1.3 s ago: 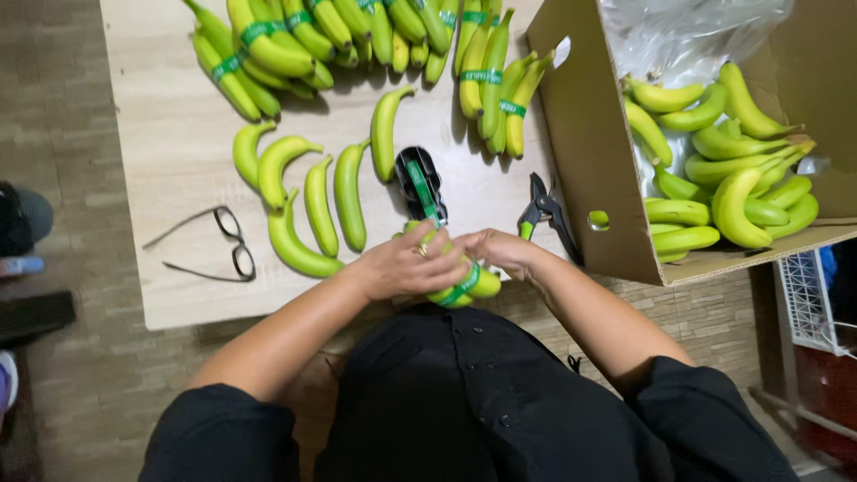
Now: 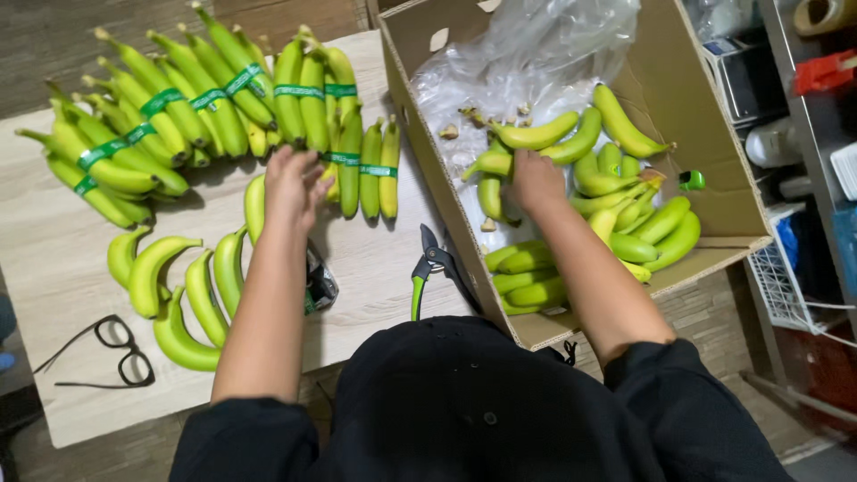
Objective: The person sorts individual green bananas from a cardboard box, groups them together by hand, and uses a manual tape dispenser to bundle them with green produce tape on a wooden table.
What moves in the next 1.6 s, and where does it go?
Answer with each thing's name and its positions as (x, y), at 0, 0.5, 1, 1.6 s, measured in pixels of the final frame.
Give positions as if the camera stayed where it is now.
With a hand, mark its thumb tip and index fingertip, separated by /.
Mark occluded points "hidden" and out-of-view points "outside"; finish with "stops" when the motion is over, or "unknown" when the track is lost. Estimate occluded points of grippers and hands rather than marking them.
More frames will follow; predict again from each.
single green banana: (495, 163) (504, 143) (506, 150) (366, 250)
left hand: (312, 149)/(289, 147) (191, 287)/(165, 277) (162, 348)/(148, 341) (211, 310)/(192, 309)
right hand: (505, 192)/(520, 159) (484, 177)/(476, 171) (503, 164)/(503, 119) (398, 259)/(382, 224)

